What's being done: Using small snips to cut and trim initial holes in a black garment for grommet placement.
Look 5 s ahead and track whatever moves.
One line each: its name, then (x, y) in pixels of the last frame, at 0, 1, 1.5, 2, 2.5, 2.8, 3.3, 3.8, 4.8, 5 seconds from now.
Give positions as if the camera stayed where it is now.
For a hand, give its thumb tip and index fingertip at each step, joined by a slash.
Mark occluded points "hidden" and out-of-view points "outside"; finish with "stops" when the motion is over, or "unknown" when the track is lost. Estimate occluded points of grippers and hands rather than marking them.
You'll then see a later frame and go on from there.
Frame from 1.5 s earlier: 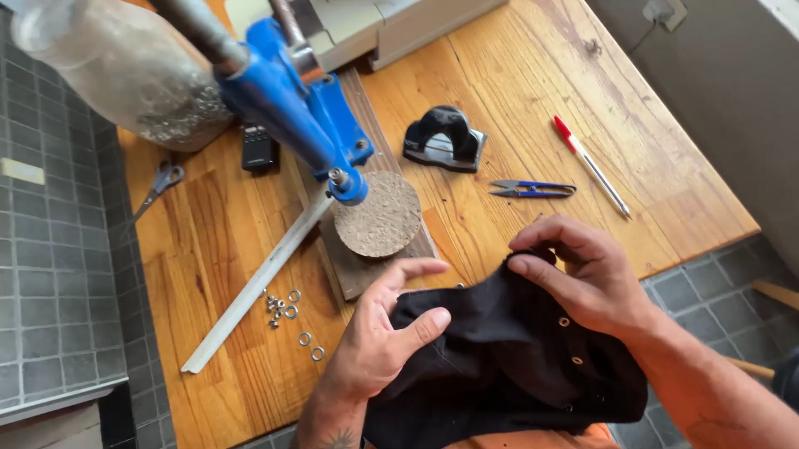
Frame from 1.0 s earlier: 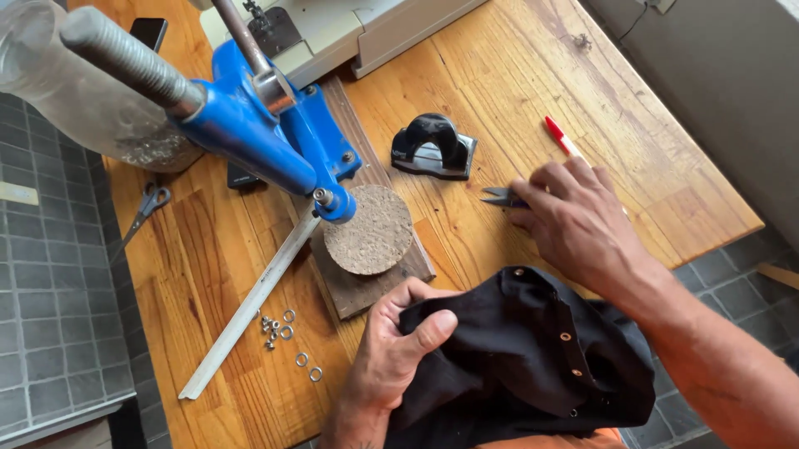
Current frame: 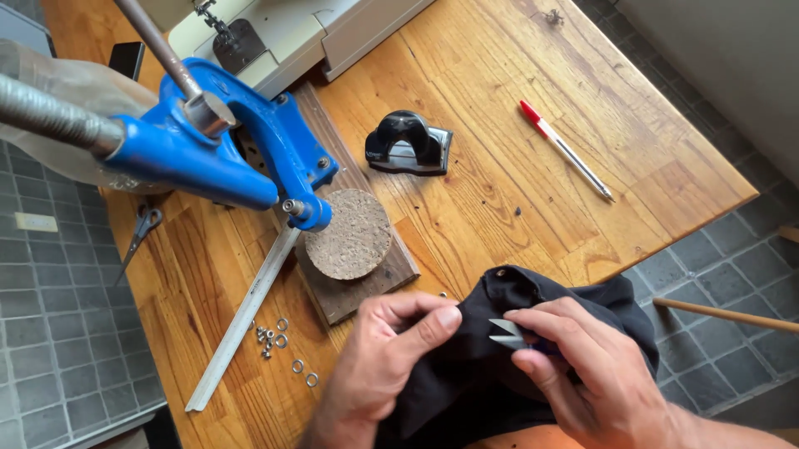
blue-handled thread snips: (532, 340) (534, 348) (514, 349) (504, 356) stops
black garment with grommets: (518, 355) (527, 336) (513, 341) (519, 346) stops
left hand: (457, 316)/(465, 313) (470, 346)/(468, 341) (453, 345)/(425, 341) (467, 360)/(450, 335) (469, 358)/(452, 338) (472, 357)/(455, 340) (472, 354)/(457, 335) (473, 351)/(458, 334) (477, 353)/(462, 338) (479, 354)/(463, 339)
right hand: (522, 360)/(513, 317) (524, 372)/(519, 316) (503, 366)/(498, 316) (494, 375)/(492, 327) (498, 374)/(492, 332) stops

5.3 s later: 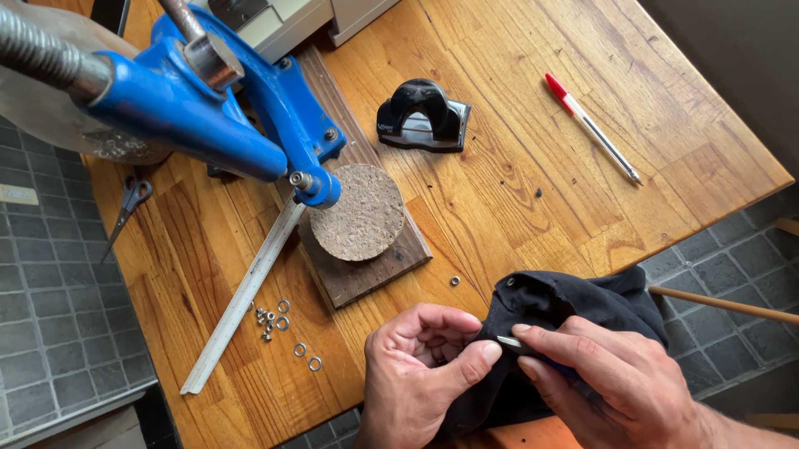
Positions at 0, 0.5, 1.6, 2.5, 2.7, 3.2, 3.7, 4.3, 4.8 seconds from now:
blue-handled thread snips: (537, 354) (537, 349) (537, 347) (538, 343) (538, 342) (537, 339) (534, 339) (547, 291) (545, 289)
black garment with grommets: (539, 342) (538, 341) (536, 340) (535, 338) (536, 340) (534, 340) (532, 341) (526, 349) (525, 354)
left hand: (496, 348)/(478, 329) (493, 350)/(476, 327) (489, 345)/(476, 325) (496, 338)/(480, 321) (498, 337)/(481, 322) (496, 335)/(481, 320) (497, 335)/(482, 320) (465, 368)/(470, 331) (459, 390)/(478, 383)
right hand: (525, 364)/(519, 326) (528, 357)/(529, 315) (525, 359)/(527, 315) (519, 350)/(524, 312) (520, 349)/(523, 314) (520, 349)/(524, 310) (522, 349)/(519, 312) (535, 303)/(539, 263) (530, 294)/(536, 257)

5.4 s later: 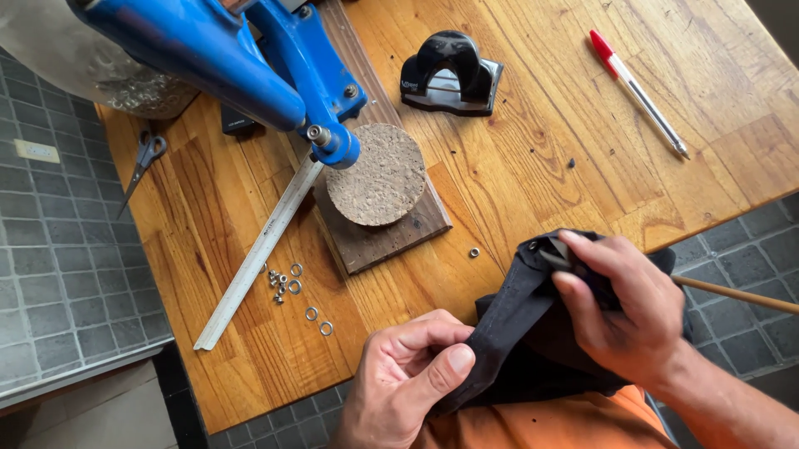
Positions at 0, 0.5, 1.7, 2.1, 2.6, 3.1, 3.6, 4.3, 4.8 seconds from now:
blue-handled thread snips: (578, 269) (562, 368) (558, 362) (568, 362) (559, 362) (561, 366) (557, 353) (559, 346) (590, 260)
black garment with grommets: (547, 329) (576, 316) (579, 317) (579, 318) (577, 316) (576, 316) (578, 316) (578, 312) (557, 334)
left hand: (467, 354)/(484, 351) (493, 354)/(507, 343) (496, 350)/(506, 346) (492, 345)/(503, 343) (498, 348)/(511, 345) (497, 345)/(509, 341) (503, 343)/(517, 331) (508, 333)/(519, 319) (500, 332)/(517, 315)
right hand: (563, 274)/(573, 237) (547, 374)/(551, 334) (542, 364)/(546, 328) (546, 360)/(558, 326) (538, 363)/(547, 326) (542, 363)/(550, 332) (540, 357)/(553, 326) (534, 348)/(546, 314) (573, 265)/(580, 234)

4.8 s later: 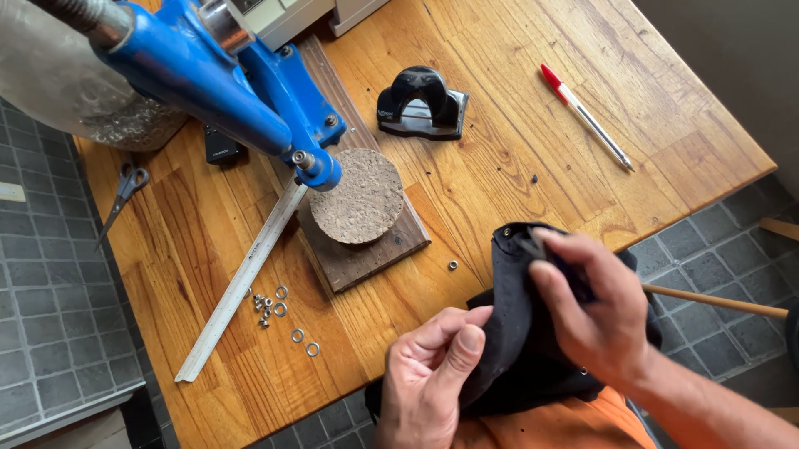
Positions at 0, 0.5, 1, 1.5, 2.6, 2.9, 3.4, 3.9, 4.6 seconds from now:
blue-handled thread snips: (554, 262) (551, 253) (555, 256) (549, 267) (547, 331) (556, 354) (547, 395) (547, 374) (518, 369)
black garment with grommets: (531, 332) (518, 336) (512, 336) (519, 339) (538, 341) (529, 341) (539, 335) stops
left hand: (477, 332)/(494, 317) (438, 344)/(432, 327) (411, 329)/(420, 340) (463, 307)/(471, 303) (475, 370)/(491, 350) (462, 361)/(470, 356) (462, 361)/(476, 338) (459, 399)/(477, 374) (468, 387)/(482, 372)
right hand: (540, 267)/(544, 238) (534, 257)/(540, 230) (540, 260)/(545, 231) (534, 276)/(540, 241) (544, 352)/(523, 300) (556, 373)/(547, 323) (546, 395)/(539, 360) (540, 386)/(533, 345) (530, 380)/(520, 351)

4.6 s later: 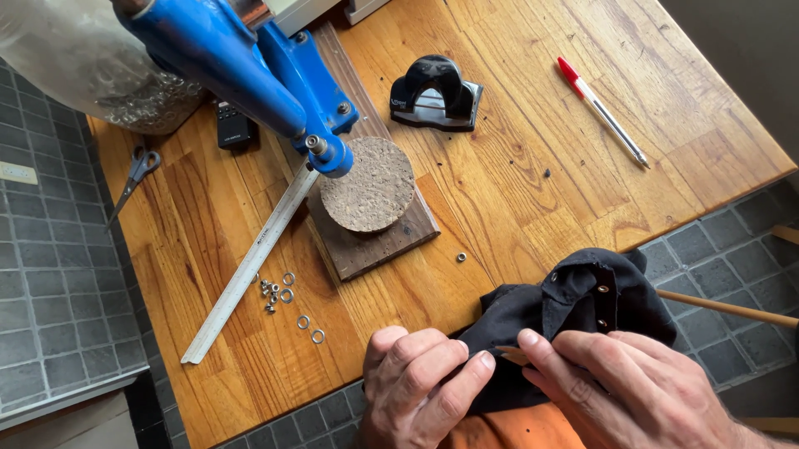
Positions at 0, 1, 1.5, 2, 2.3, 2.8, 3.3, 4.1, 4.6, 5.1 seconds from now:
blue-handled thread snips: (524, 358) (528, 363) (550, 349) (544, 358) (534, 355) (526, 352) stops
left hand: (474, 373)/(488, 359) (474, 373)/(488, 358) (473, 375)/(488, 354) (476, 385)/(490, 358) (484, 368)/(492, 358) (487, 367)/(495, 356) (488, 366)/(495, 353) (476, 360)/(490, 351) (477, 353)/(490, 349) (488, 341)/(487, 352)
right hand: (536, 369)/(527, 339) (532, 373)/(529, 339) (547, 365)/(544, 318) (537, 372)/(541, 330) (533, 365)/(537, 328) (532, 362)/(531, 330) (530, 361)/(534, 329) (536, 360)/(533, 328) (529, 360)/(523, 323) (527, 361)/(519, 329)

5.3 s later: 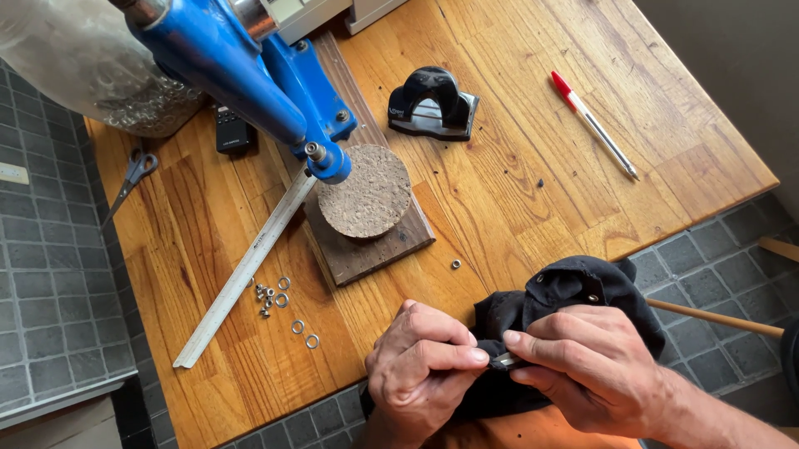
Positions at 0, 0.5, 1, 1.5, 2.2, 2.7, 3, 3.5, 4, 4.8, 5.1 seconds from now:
blue-handled thread snips: (519, 362) (520, 358) (527, 361) (523, 363) (570, 332) (580, 367) (599, 336) (584, 258) (589, 259) (589, 267) (600, 302)
black garment with grommets: (543, 324) (543, 325) (543, 326) (543, 324) (532, 341) (529, 344) (526, 345) (522, 348) (512, 342) (516, 335) (509, 329)
left hand: (487, 348)/(479, 358) (485, 349)/(480, 363) (486, 349)/(481, 363) (490, 349)/(484, 358) (487, 348)/(479, 359) (464, 357)/(466, 343) (475, 351)/(460, 337) (438, 314)/(439, 339) (442, 325)/(439, 325) (447, 313)/(449, 317) (447, 325)/(440, 315)
right hand: (518, 374)/(510, 340) (518, 369)/(512, 340) (524, 369)/(518, 338) (522, 373)/(514, 340) (552, 345)/(545, 306) (566, 345)/(543, 334) (576, 311)/(570, 311) (541, 263)/(544, 264) (549, 261)/(554, 265) (543, 256)/(550, 253) (579, 323)/(589, 255)

